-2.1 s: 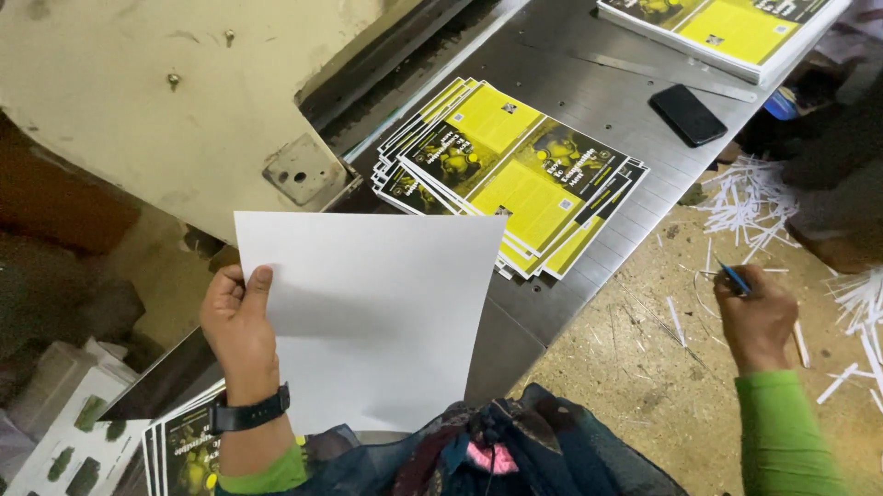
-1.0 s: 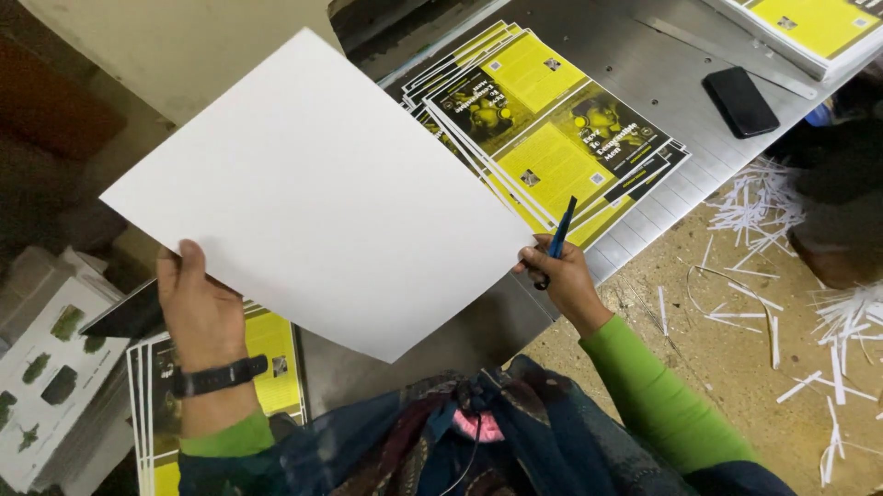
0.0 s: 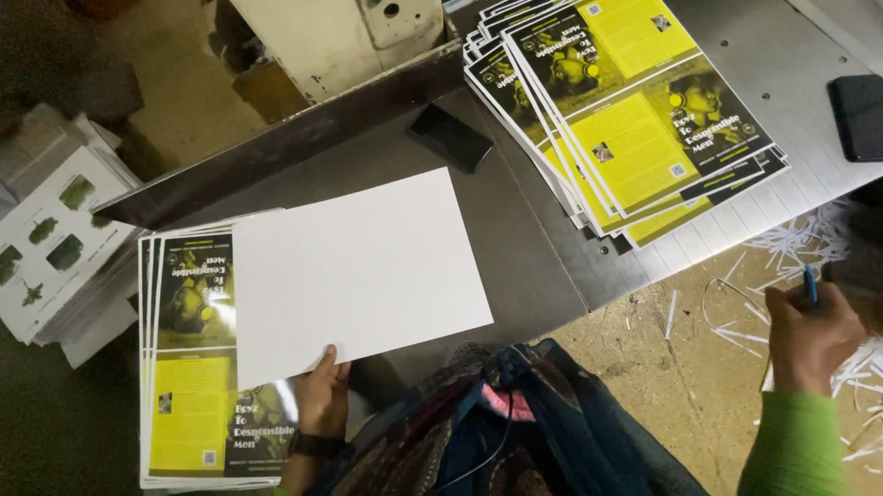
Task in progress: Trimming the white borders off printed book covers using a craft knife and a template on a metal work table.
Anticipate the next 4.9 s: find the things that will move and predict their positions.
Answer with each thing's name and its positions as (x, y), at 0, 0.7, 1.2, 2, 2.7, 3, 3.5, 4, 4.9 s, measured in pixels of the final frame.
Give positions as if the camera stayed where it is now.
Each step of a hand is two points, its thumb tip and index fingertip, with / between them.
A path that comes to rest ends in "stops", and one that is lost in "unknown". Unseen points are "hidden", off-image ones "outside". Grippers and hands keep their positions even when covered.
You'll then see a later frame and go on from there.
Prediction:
blue craft knife: (810, 288) (638, 281) (518, 260) (656, 239) (681, 250) (685, 257) (624, 256) (660, 252) (782, 162)
yellow and black book cover sheet: (356, 276) (368, 268) (369, 288) (489, 119) (480, 152) (432, 99) (421, 123) (508, 138) (642, 90)
left hand: (334, 348)/(333, 342) (345, 340)/(349, 345) (361, 365)/(366, 386) (431, 313)/(431, 294) (422, 250)/(456, 221) (341, 192)/(326, 201) (356, 201)/(356, 202) (391, 233)/(348, 181) unknown
right hand: (759, 289)/(786, 286) (609, 292)/(595, 279) (497, 284)/(508, 276) (610, 240)/(630, 233) (639, 257)/(626, 247) (653, 249)/(633, 237) (581, 256)/(597, 259) (613, 249)/(629, 264) (741, 157)/(760, 169)

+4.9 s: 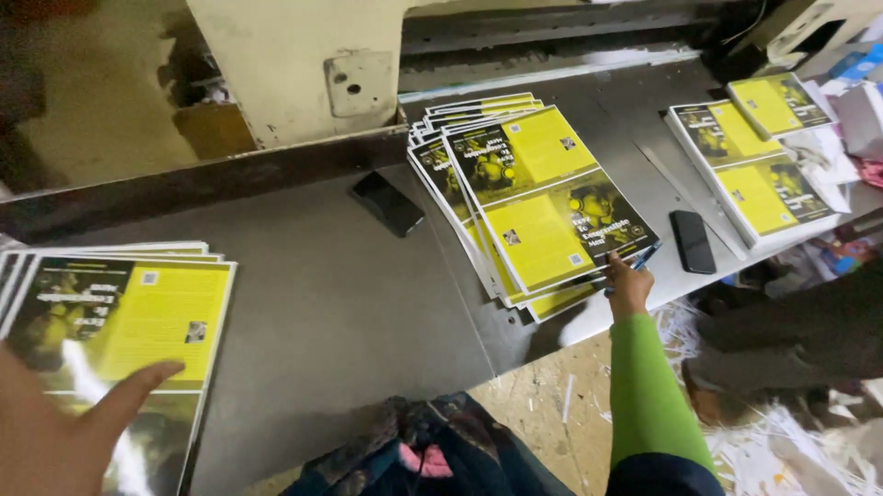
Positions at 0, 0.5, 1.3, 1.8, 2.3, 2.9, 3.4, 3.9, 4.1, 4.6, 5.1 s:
blue craft knife: (637, 262) (631, 267) (632, 279) (583, 369) (478, 358) (326, 328) (404, 357) (432, 370) (458, 345) (350, 257) (342, 253)
yellow and black book cover sheet: (108, 393) (108, 393) (108, 393) (95, 397) (114, 392) (156, 392) (226, 359) (254, 362) (255, 357) (243, 346) (243, 346)
right hand: (611, 254)/(624, 265) (607, 286)/(607, 280) (603, 291)/(590, 238) (570, 358)/(555, 355) (465, 350)/(452, 347) (298, 343)/(311, 339) (370, 361)/(375, 361) (404, 390)/(415, 381) (448, 369)/(452, 354) (350, 268)/(350, 250) (345, 263)/(337, 245)

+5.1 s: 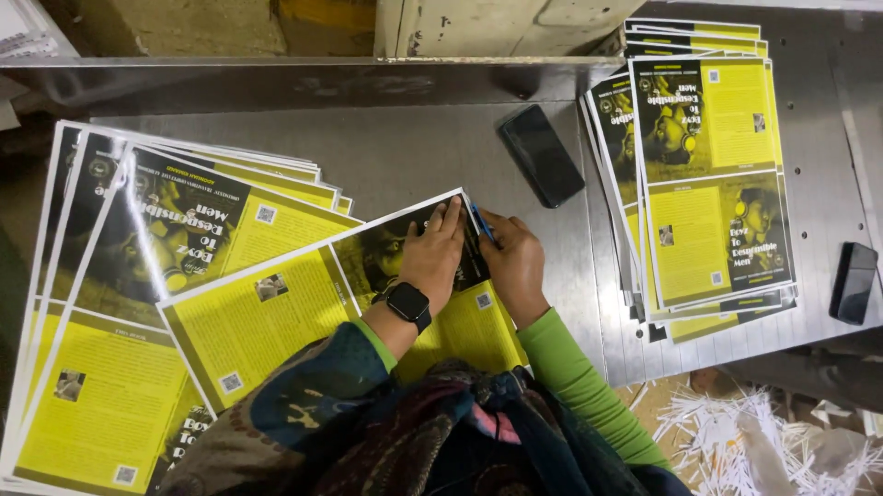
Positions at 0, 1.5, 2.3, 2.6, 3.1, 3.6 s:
blue craft knife: (481, 223) (501, 279) (525, 333) (537, 362) (544, 393) (569, 398)
yellow and black book cover sheet: (356, 317) (356, 317) (356, 317) (356, 317) (356, 317) (407, 311)
left hand: (444, 258)/(461, 215) (451, 262)/(464, 213) (439, 261)/(464, 211) (439, 270)/(461, 209) (447, 291)/(463, 209) (444, 274)/(434, 221)
right hand: (482, 238)/(478, 211) (504, 292)/(498, 269) (526, 344)/(520, 321) (537, 370)/(532, 348) (549, 408)/(547, 381) (569, 416)/(571, 398)

